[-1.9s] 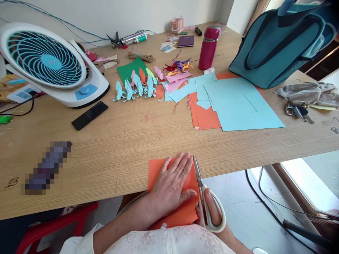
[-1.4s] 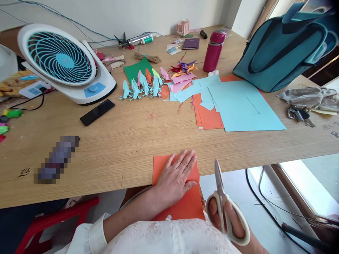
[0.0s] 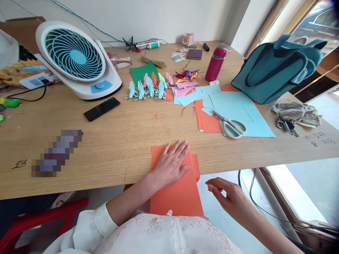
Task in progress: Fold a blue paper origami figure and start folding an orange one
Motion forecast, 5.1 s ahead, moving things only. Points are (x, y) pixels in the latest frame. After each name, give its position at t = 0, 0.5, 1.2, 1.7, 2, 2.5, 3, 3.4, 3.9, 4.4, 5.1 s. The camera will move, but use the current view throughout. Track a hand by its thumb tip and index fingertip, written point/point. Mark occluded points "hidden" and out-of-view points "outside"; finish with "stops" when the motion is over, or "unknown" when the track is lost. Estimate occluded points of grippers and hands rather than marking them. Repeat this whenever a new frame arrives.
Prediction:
orange paper sheet: (175, 185) (167, 176) (132, 141) (127, 137) (110, 120) stops
orange paper sheet: (196, 167) (193, 190) (202, 151) (195, 134) (169, 126) (156, 125) (151, 136) (153, 146) (155, 148) (158, 141) (158, 130)
left hand: (189, 166)/(189, 147) (179, 157)/(180, 140) (141, 126)/(141, 116) (135, 122)/(133, 113) (142, 107)/(147, 104) (139, 111)/(140, 118) (147, 119)/(146, 116) (150, 125)/(149, 130) (150, 122)/(148, 131) (147, 122)/(145, 129) (134, 107)/(138, 115)
right hand: (210, 185)/(206, 188) (196, 186)/(197, 196) (215, 145)/(217, 152) (208, 119)/(207, 125) (176, 107)/(179, 115) (173, 112)/(175, 118) (167, 120)/(172, 125) (163, 125)/(164, 129) (161, 126)/(166, 132) (167, 116)/(167, 120) (171, 112)/(173, 111)

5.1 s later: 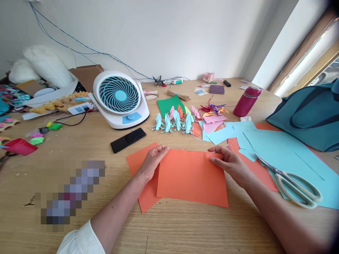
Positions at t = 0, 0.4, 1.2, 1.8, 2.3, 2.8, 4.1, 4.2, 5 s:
orange paper sheet: (142, 173) (142, 173) (142, 173) (155, 174) (152, 172) (151, 170) (182, 166) (182, 168) (178, 177)
orange paper sheet: (192, 176) (188, 165) (198, 161) (214, 147) (247, 135) hidden (262, 144) stops
left hand: (169, 147)/(170, 154) (173, 154)/(171, 154) (177, 167)/(177, 168) (149, 160)/(144, 148) (150, 162)/(141, 150) (149, 158)/(141, 150) (167, 143)/(161, 143) (164, 142)/(159, 140) (176, 193)/(188, 186)
right hand: (211, 157)/(209, 152) (213, 156)/(211, 147) (222, 155)/(223, 157) (234, 142)/(232, 140) (277, 136)/(272, 135) unknown

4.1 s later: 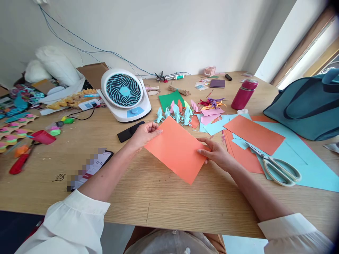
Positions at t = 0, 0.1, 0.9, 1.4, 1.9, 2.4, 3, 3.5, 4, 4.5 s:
orange paper sheet: (176, 149) (177, 151) (174, 160) (168, 166) (171, 169) (170, 168) (176, 162) (177, 157) (175, 163) (171, 169)
left hand: (165, 131)/(159, 131) (162, 131)/(158, 130) (172, 173)/(182, 168) (174, 183)/(179, 177) (170, 177)/(160, 188) (174, 178)/(169, 182) (182, 174)/(183, 173) (178, 167)/(182, 166) (174, 163)/(171, 164) (177, 161)/(170, 162)
right hand: (197, 150)/(194, 141) (197, 150)/(194, 141) (209, 155)/(205, 152) (200, 176)/(196, 177) (204, 172)/(200, 170) (196, 174)/(196, 177) (197, 170)/(194, 167) (197, 168)/(192, 163) (198, 175)/(193, 176) (203, 163)/(203, 167)

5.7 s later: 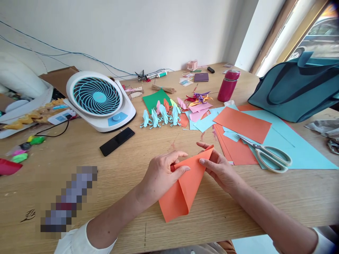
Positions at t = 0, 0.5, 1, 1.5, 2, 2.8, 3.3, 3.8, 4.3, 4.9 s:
orange paper sheet: (183, 185) (184, 185) (182, 188) (175, 186) (172, 182) (172, 182) (172, 181) (173, 179) (172, 178) (167, 174)
left hand: (186, 167)/(187, 159) (192, 165)/(185, 171) (189, 168)/(184, 175) (180, 169)/(175, 177) (176, 169)/(171, 176) (176, 169)/(172, 175) (176, 168)/(171, 175) (176, 169)/(169, 174) (172, 167)/(168, 169) (164, 162)/(161, 167)
right hand: (200, 158)/(198, 145) (202, 158)/(200, 144) (207, 154)/(205, 155) (204, 158)/(202, 161) (203, 159)/(200, 159) (205, 157)/(203, 160) (206, 156)/(202, 159) (206, 155)/(203, 158) (207, 155)/(205, 158) (201, 161)/(202, 167)

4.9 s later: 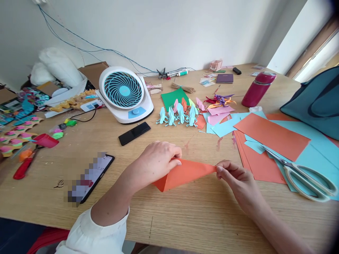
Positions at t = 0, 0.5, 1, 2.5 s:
orange paper sheet: (180, 174) (177, 189) (179, 187) (176, 178)
left hand: (179, 161)/(175, 165) (182, 172)/(180, 175) (185, 171)/(188, 169) (194, 216)/(197, 183)
right hand: (218, 167)/(218, 174) (219, 193)/(221, 202) (218, 192)/(217, 195) (232, 211)/(214, 196)

